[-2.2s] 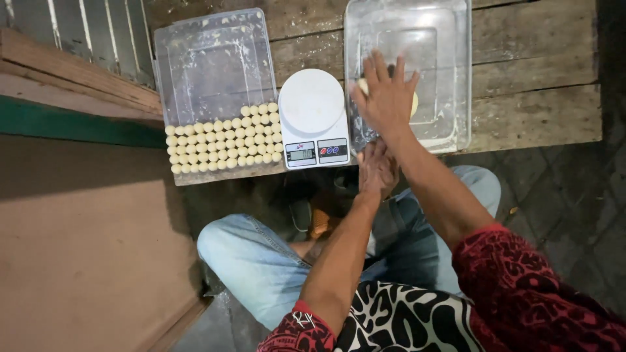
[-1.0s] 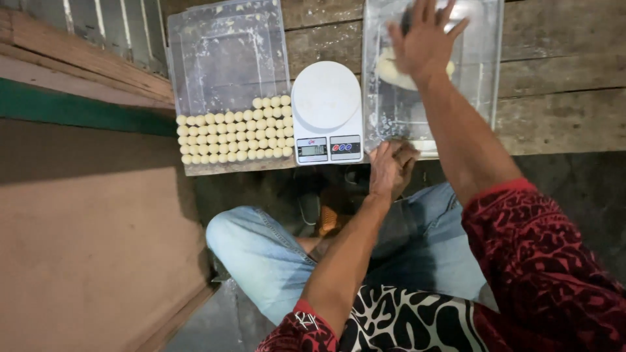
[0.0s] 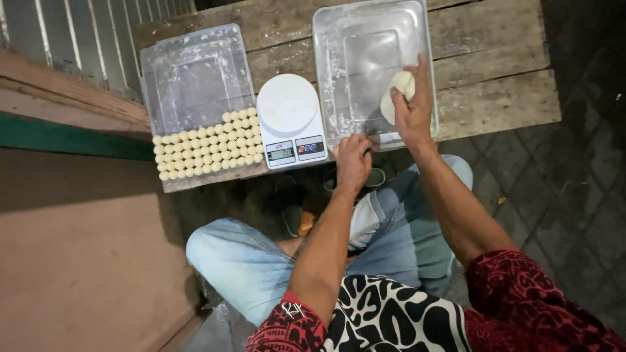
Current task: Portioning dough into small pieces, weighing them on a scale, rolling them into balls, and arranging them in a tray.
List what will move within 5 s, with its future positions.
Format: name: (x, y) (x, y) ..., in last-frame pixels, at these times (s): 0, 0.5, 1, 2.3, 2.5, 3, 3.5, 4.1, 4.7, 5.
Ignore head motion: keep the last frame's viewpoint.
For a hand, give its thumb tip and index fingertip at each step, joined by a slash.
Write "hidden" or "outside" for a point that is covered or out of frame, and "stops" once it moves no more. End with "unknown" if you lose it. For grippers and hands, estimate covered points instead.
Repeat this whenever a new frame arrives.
large dough lump: (398, 97) (399, 109) (395, 96) (395, 91) (393, 93) (397, 92) (386, 87) (402, 85) (398, 95) (405, 97)
clear plastic dough container: (376, 76) (375, 75) (374, 74) (374, 74) (374, 74) (375, 75) (358, 73) (371, 83) stops
left hand: (372, 154)/(371, 150) (376, 149)/(373, 146) (375, 149)/(373, 145) (344, 188)/(328, 200) (340, 193)/(326, 204) (379, 220)/(371, 216) (369, 199)/(361, 203) (294, 147)/(267, 128) (297, 148)/(278, 119) (279, 147)/(271, 124)
right hand: (393, 89)/(420, 57) (385, 124)/(409, 90) (386, 112)/(417, 83) (382, 106)/(417, 82) (381, 106)/(417, 83) (386, 103)/(419, 83) (377, 103)/(407, 76) (393, 102)/(424, 72) (385, 100)/(418, 81) (389, 95)/(425, 81)

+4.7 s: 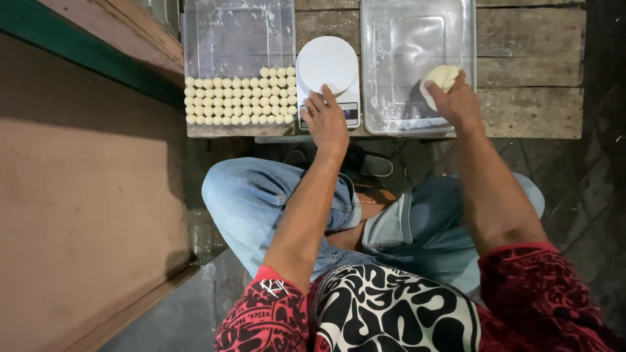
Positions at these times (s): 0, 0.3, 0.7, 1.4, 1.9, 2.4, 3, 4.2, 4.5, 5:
white digital kitchen scale: (328, 83) (321, 86) (325, 88) (326, 90) (341, 90) (341, 87) (341, 87) (342, 84) (341, 85) (336, 84)
left hand: (332, 120)/(322, 85) (317, 114)/(315, 88) (339, 128)/(339, 108) (312, 132)/(298, 124) (334, 125)/(311, 114) (292, 94)/(256, 85) (330, 128)/(292, 109) (357, 132)/(333, 93) (359, 133)/(335, 94) (369, 121)/(328, 82)
right hand: (429, 86)/(463, 75) (434, 83)/(469, 76) (435, 84)/(472, 78) (434, 83)/(474, 75) (432, 85)/(471, 76) (434, 81)/(475, 73) (433, 81)/(476, 72) (464, 68)/(467, 72) (459, 73)/(466, 73) (456, 73)/(465, 75)

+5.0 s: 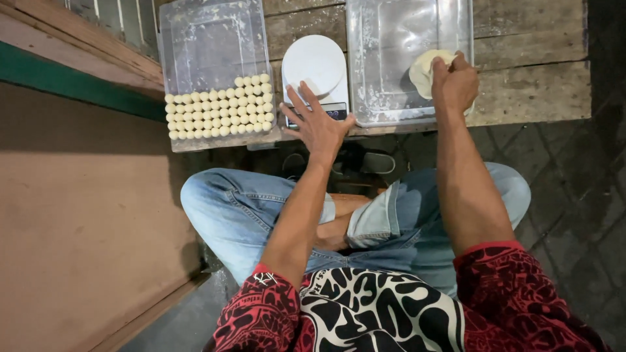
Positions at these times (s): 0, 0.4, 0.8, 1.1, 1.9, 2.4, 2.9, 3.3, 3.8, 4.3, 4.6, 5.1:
large dough lump: (432, 73) (432, 75) (431, 76) (431, 77) (429, 76) (425, 78) (420, 80) (420, 80) (420, 80) (423, 75) (421, 74) (421, 81)
white digital kitchen scale: (316, 83) (313, 84) (310, 85) (311, 82) (309, 61) (309, 55) stops
left hand: (352, 119)/(304, 83) (349, 115)/(299, 80) (350, 116)/(295, 87) (343, 115)/(294, 82) (341, 87)/(281, 61) (329, 73)/(267, 55) (148, 96)/(149, 104) (151, 92)/(165, 102) (158, 93)/(160, 101) (376, 119)/(368, 83) (421, 106)/(423, 61) (430, 114)/(421, 69)
right hand: (439, 62)/(450, 62) (438, 63)/(446, 64) (438, 63)/(443, 67) (436, 64)/(445, 64) (434, 64)/(443, 66) (431, 68)/(443, 65) (437, 59)/(443, 65) (442, 71)/(451, 77) (445, 72)/(448, 63) (428, 75)/(441, 60) (432, 69)/(437, 66) (427, 70)/(436, 66)

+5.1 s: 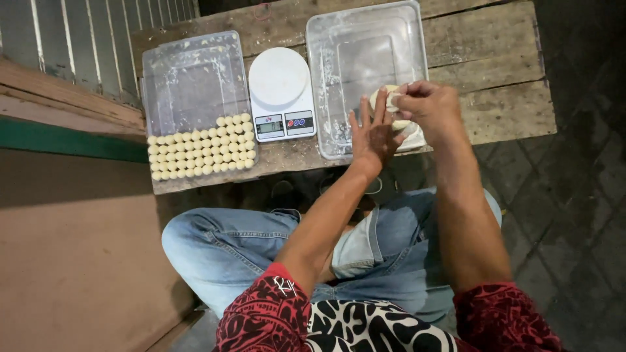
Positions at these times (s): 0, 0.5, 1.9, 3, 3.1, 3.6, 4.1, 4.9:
small dough piece: (393, 102) (369, 98) (278, 78) (278, 78) (278, 78) (283, 74) (318, 165) (316, 159)
tiny dough scrap: hidden hidden hidden (338, 100) (299, 84) hidden hidden hidden
left hand: (405, 136)/(390, 95) (375, 107)/(367, 92) (387, 130)/(386, 113) (334, 106)/(331, 97) (302, 91)/(296, 82) (285, 79)/(283, 73) (320, 167)/(316, 159) (315, 158)/(314, 150)
right hand: (394, 98)/(402, 93) (401, 81)/(392, 74) (396, 102)/(406, 97) (373, 96)/(366, 105) (381, 90)/(373, 101) (372, 125)/(372, 128) (319, 167)/(322, 159) (317, 162)/(323, 151)

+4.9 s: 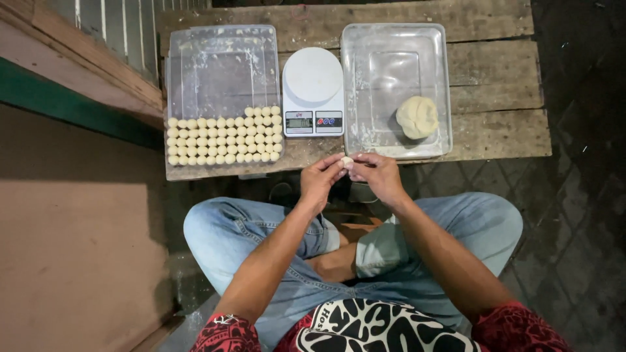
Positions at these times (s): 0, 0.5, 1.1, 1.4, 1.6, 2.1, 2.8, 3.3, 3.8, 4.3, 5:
small dough piece: (347, 162) (342, 165) hidden hidden hidden hidden (290, 143) (231, 109) (234, 114) stops
left hand: (343, 162)/(341, 154) (331, 151)/(342, 158) (330, 166)/(351, 149) (327, 170)/(332, 146) (344, 179)/(355, 163) (321, 170)/(350, 147) (298, 150)/(300, 135) (234, 114)/(229, 102) (227, 117)/(230, 103) (262, 120)/(266, 103) (418, 132)/(427, 100)
right hand: (347, 165)/(352, 156) (341, 169)/(349, 161) (323, 192)/(317, 159) (328, 192)/(320, 162) (332, 186)/(319, 158) (314, 219)/(303, 183) (382, 131)/(391, 92) (438, 112)/(450, 104) (433, 118)/(438, 107) (430, 122)/(438, 112) (426, 122)/(437, 113)

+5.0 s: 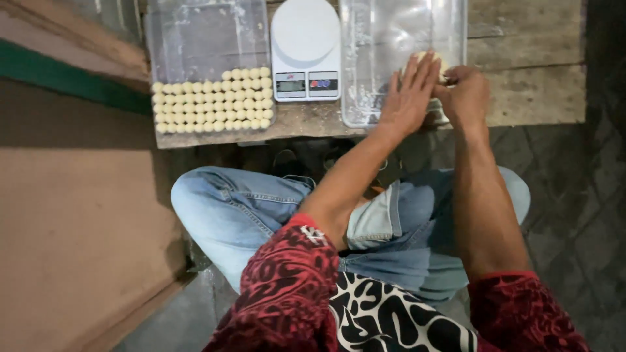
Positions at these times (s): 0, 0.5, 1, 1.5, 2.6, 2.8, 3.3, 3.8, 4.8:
small dough piece: hidden hidden hidden (438, 85) (319, 32) (313, 35) (313, 35) (313, 35) (323, 66)
left hand: (423, 98)/(436, 60) (422, 104)/(439, 62) (417, 92)/(441, 62) (416, 96)/(436, 62) (325, 31)/(318, 16) (316, 26)/(305, 13) (338, 175)/(343, 164) (339, 175)/(338, 171) (324, 69)/(323, 64)
right hand: (434, 88)/(448, 77) (440, 88)/(448, 77) (442, 85)/(445, 76) (433, 86)/(445, 80) (463, 46)/(445, 57) (451, 55)/(441, 59) (420, 95)/(440, 74) (406, 108)/(422, 87) (350, 118)/(357, 101)

